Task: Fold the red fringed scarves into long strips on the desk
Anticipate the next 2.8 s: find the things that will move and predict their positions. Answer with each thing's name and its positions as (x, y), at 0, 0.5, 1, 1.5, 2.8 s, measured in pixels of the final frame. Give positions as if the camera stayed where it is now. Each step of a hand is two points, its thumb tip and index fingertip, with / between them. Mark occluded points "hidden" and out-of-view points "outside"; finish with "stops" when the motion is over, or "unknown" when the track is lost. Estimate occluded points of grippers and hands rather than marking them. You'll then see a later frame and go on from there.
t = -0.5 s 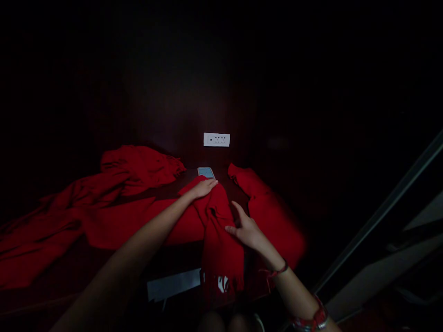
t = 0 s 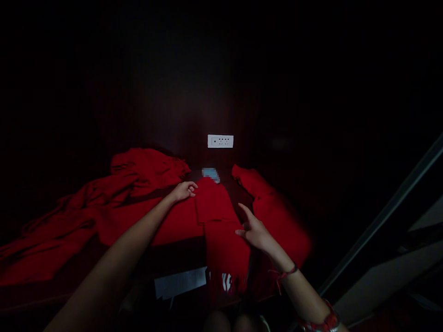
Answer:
red fringed scarf: (217, 212) (217, 210) (221, 217) (215, 212) (210, 205)
left hand: (194, 195)/(197, 190) (206, 181)/(204, 187) (219, 182)/(217, 185) (203, 194)/(202, 187) (199, 176)/(198, 180)
right hand: (238, 232)/(240, 205) (231, 222)/(234, 197) (236, 230)/(237, 204) (213, 228)/(212, 215) (202, 207)/(211, 193)

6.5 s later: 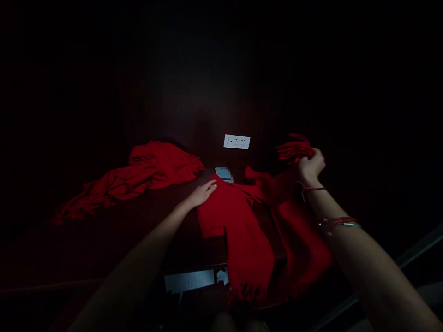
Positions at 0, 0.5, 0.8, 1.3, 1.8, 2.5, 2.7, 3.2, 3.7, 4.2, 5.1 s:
red fringed scarf: (232, 212) (230, 213) (229, 213) (232, 208) (237, 214) (235, 215) (235, 217) (235, 216) (237, 217) (239, 226) (236, 223)
left hand: (216, 186)/(217, 181) (207, 184)/(208, 181) (206, 182)/(207, 180) (205, 183)/(207, 181) (210, 191)/(212, 187) (197, 189)/(202, 186) (196, 190)/(200, 184) (223, 196)/(221, 185) (223, 198)/(223, 186) (231, 219)/(227, 195) (223, 206)/(217, 196)
right hand: (303, 160)/(302, 151) (238, 189)/(237, 182) (243, 184)/(242, 178) (252, 172)/(251, 178) (254, 179)/(255, 178) (239, 184)/(239, 186) (240, 183)/(241, 185) (235, 180)/(235, 180) (238, 184)/(236, 180) (236, 196)/(239, 192) (231, 201)/(236, 199)

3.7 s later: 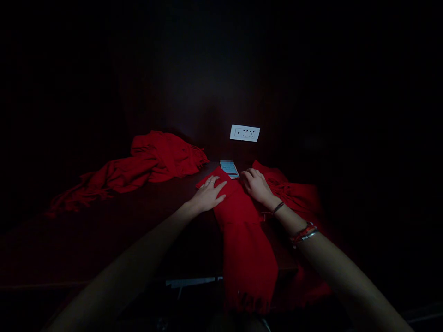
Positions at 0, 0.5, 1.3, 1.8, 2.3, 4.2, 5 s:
red fringed scarf: (241, 217) (242, 226) (239, 223) (243, 224) (245, 220) (231, 207) (225, 205)
left hand: (226, 195)/(226, 181) (234, 219)/(231, 192) (226, 204)/(220, 192) (231, 206)/(219, 190) (227, 195)/(218, 181) (168, 204)/(173, 177) (142, 177)/(125, 163)
right hand: (244, 180)/(242, 176) (241, 194)/(244, 188) (234, 198)/(240, 197) unknown

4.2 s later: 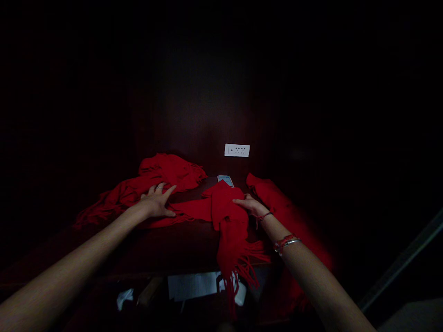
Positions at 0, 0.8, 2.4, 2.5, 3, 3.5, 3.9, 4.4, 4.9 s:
left hand: (173, 213)/(176, 191) (151, 192)/(137, 181) (210, 222)/(209, 209) (210, 225)/(211, 210) (209, 223)/(210, 207) (215, 222)/(210, 206) (210, 222)/(209, 205) (213, 221)/(211, 206) (209, 224)/(212, 208)
right hand: (234, 202)/(239, 195) (233, 212)/(237, 194) (241, 229)/(242, 210) (242, 229)/(242, 211) (243, 222)/(244, 209) (238, 214)/(238, 207) (246, 215)/(245, 206) (238, 218)/(237, 214) (242, 225)/(239, 209)

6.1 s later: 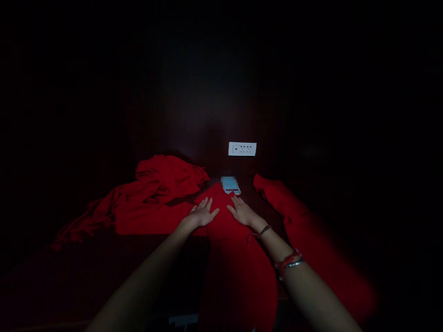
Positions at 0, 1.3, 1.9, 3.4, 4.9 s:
red fringed scarf: (227, 231) (228, 219) (228, 215) (228, 212) (224, 218)
left hand: (219, 209)/(211, 199) (217, 178)/(217, 176) (217, 177)/(219, 171) (216, 174)/(217, 169) (212, 182)/(210, 178)

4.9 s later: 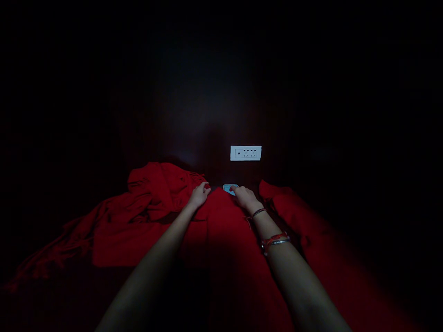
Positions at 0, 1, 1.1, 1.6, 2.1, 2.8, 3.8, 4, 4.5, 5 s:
red fringed scarf: (227, 235) (232, 258) (231, 266) (228, 268) (236, 267) (233, 270) (234, 257) (235, 255) (233, 251) (239, 258)
left hand: (212, 192)/(210, 187) (174, 215)/(178, 204) (149, 217)/(149, 206) (141, 212)/(140, 205) (212, 202)/(213, 199) (151, 191)/(148, 174) (185, 226)/(187, 209) (181, 230)/(191, 211) (189, 205)/(190, 206) (189, 232)/(195, 226)
right hand: (235, 197)/(230, 191) (206, 231)/(210, 210) (203, 238)/(208, 215) (217, 224)/(216, 214) (236, 212)/(240, 202) (227, 228)/(228, 214) (258, 208)/(263, 199) (262, 207)/(269, 198) (279, 200)/(286, 191) (287, 198)/(295, 191)

